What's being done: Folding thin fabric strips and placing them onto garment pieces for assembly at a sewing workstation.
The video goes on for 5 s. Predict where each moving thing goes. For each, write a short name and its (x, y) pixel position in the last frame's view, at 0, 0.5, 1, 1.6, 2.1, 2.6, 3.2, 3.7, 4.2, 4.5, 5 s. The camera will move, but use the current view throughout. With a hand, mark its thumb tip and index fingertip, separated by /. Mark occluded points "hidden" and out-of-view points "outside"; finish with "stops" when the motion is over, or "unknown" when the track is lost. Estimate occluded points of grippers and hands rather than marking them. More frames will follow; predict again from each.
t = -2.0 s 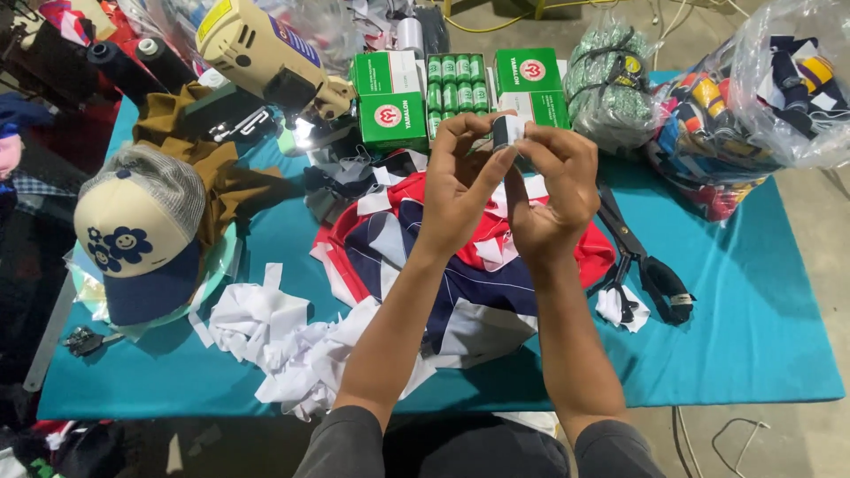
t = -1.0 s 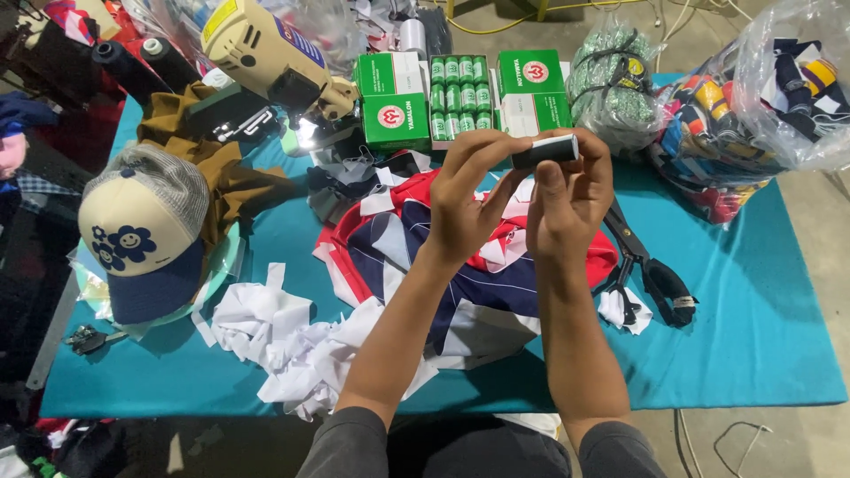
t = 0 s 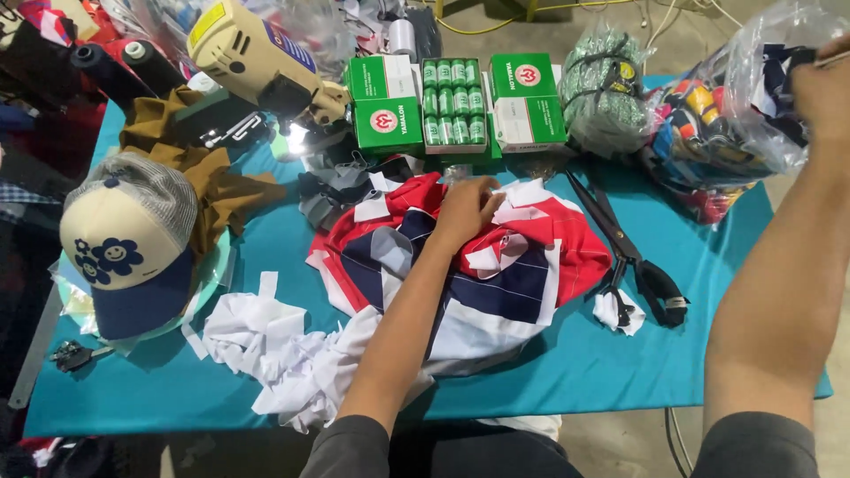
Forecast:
red fabric strip with white backing: (497, 250) (497, 250) (484, 229) (522, 212) (518, 223) (487, 235) (498, 243) (524, 261) (482, 232) (498, 198) (501, 214)
left hand: (506, 195)/(500, 188) (509, 202)/(503, 194) (469, 178)/(468, 158) (486, 183)/(497, 172) (487, 190)/(502, 166) (490, 201)/(500, 187) (500, 216)/(507, 198) (500, 218)/(504, 202) (411, 185)/(416, 146) (368, 179)/(363, 125) (471, 222)/(473, 138)

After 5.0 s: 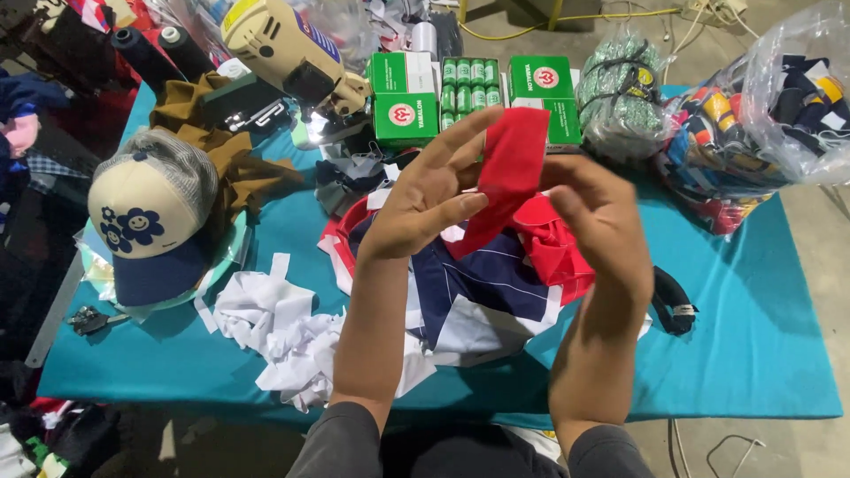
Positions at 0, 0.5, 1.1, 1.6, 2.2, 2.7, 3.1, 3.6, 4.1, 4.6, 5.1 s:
red fabric strip with white backing: (511, 159) (439, 143) (503, 184) (491, 236) (468, 223) (477, 183) (478, 224) (470, 227) (463, 204) (494, 213) (496, 226)
left hand: (483, 194)/(488, 111) (352, 135)/(271, 77) (250, 140)/(213, 132) (500, 186)/(521, 170) (476, 204)/(500, 184) (415, 174)/(429, 136) (503, 226)/(507, 167) (492, 180)/(494, 165) (471, 166)/(476, 152) (512, 183)/(521, 156) (520, 185)/(528, 152)
right hand: (545, 189)/(530, 167) (543, 226)/(544, 229) (795, 167)/(773, 176) (522, 149)/(479, 175) (478, 215)/(463, 207) (561, 172)/(558, 170) (505, 189)/(497, 191) (523, 207)/(516, 201) (557, 168)/(557, 150) (545, 180)/(529, 170) (535, 176)/(524, 164)

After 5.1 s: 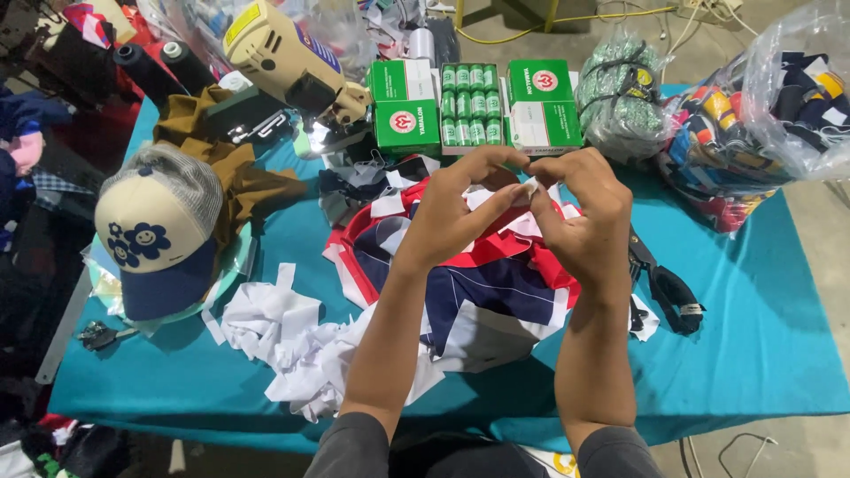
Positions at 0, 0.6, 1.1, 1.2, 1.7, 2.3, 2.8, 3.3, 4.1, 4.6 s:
left hand: (525, 192)/(532, 158) (525, 189)/(532, 176) (517, 186)/(525, 173) (521, 194)/(527, 177) (509, 187)/(519, 172) (505, 181)/(518, 169) (509, 177)/(521, 163) (507, 172)/(520, 157) (487, 166)/(499, 155) (485, 168)/(503, 170)
right hand: (539, 182)/(528, 170) (534, 193)/(526, 183) (534, 198)/(530, 187) (535, 200)/(532, 189) (537, 194)/(532, 182) (533, 182)/(527, 174) (527, 184)/(532, 163) (545, 175)/(539, 167) (547, 183)/(531, 170) (562, 179)/(550, 179)

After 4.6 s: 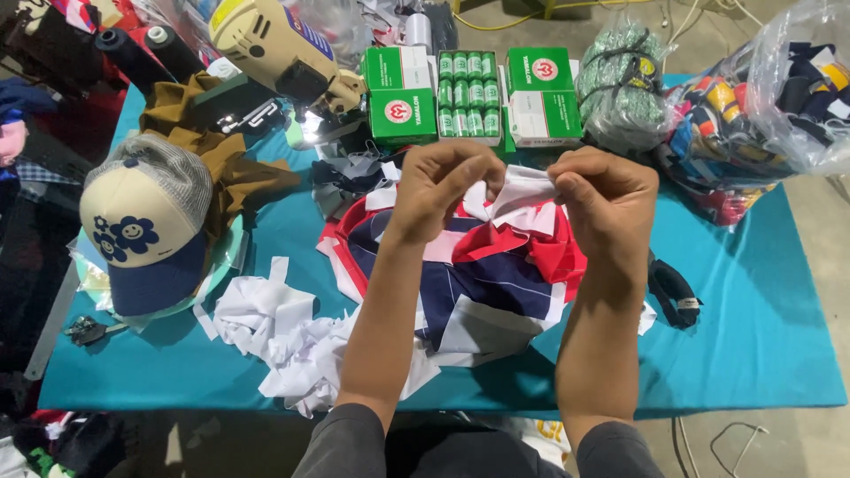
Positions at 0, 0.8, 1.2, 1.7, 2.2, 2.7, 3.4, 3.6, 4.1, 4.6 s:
left hand: (484, 162)/(502, 164) (518, 195)/(528, 184) (515, 192)/(523, 171) (507, 187)/(520, 174) (504, 187)/(512, 172) (505, 194)/(512, 177) (512, 176)/(520, 161) (509, 172)/(518, 158) (517, 188)/(522, 171) (515, 183)/(520, 165)
right hand: (563, 174)/(551, 174) (546, 187)/(541, 187) (546, 183)/(540, 175) (537, 183)/(524, 176) (534, 181)/(529, 175) (528, 180)/(524, 166) (529, 181)/(527, 171) (529, 183)/(526, 173) (527, 185)/(527, 171) (533, 177)/(532, 166)

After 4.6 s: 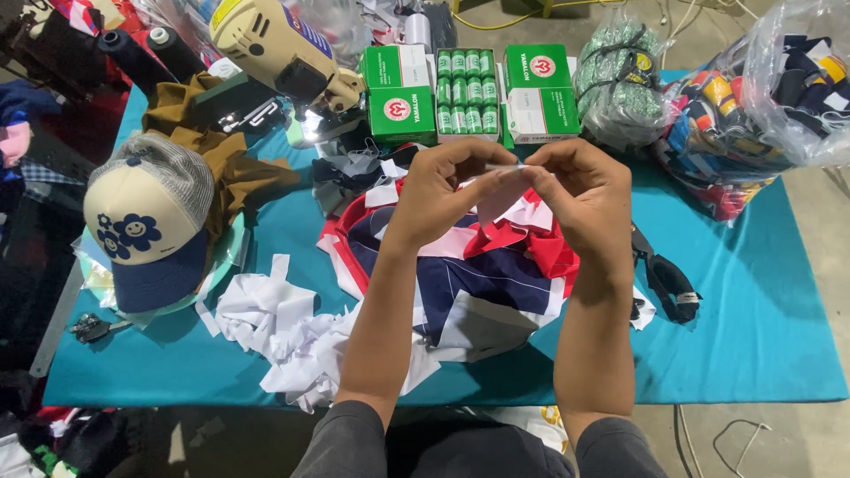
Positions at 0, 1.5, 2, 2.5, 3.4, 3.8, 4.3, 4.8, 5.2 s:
red fabric strip with white backing: (497, 207) (490, 195) (493, 192) (496, 193) (499, 189) (496, 190) (500, 189) (500, 183) (493, 178)
left hand: (509, 176)/(514, 158) (500, 167)/(504, 143) (496, 169)/(509, 147) (503, 172)/(512, 149) (497, 166)/(512, 147) (501, 170)/(512, 148) (501, 166)/(510, 144) (502, 158)/(513, 140) (490, 158)/(504, 134)
right hand: (527, 169)/(527, 159) (530, 179)/(534, 106) (520, 159)/(520, 146) (524, 161)/(520, 148) (523, 159)/(522, 143) (524, 159)/(523, 142) (525, 156)/(524, 139) (542, 167)/(568, 94) (519, 168)/(528, 101)

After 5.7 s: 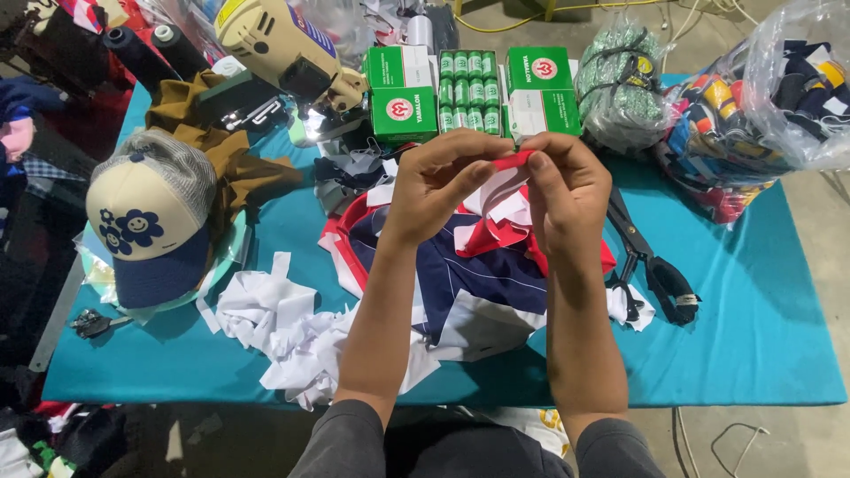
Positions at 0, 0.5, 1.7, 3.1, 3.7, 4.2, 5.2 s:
red fabric strip with white backing: (502, 183) (499, 170) (503, 175) (608, 139) (525, 163) (510, 145) (516, 157)
left hand: (490, 166)/(506, 146) (503, 163)/(506, 137) (501, 165)/(515, 142) (497, 171)/(486, 111) (523, 166)/(527, 144) (503, 153)/(510, 126) (515, 166)/(521, 140)
right hand: (533, 153)/(524, 145) (528, 148)/(525, 138) (509, 167)/(509, 148) (639, 134)/(649, 114) (540, 172)/(555, 133) (549, 155)/(539, 122) (536, 156)/(536, 137)

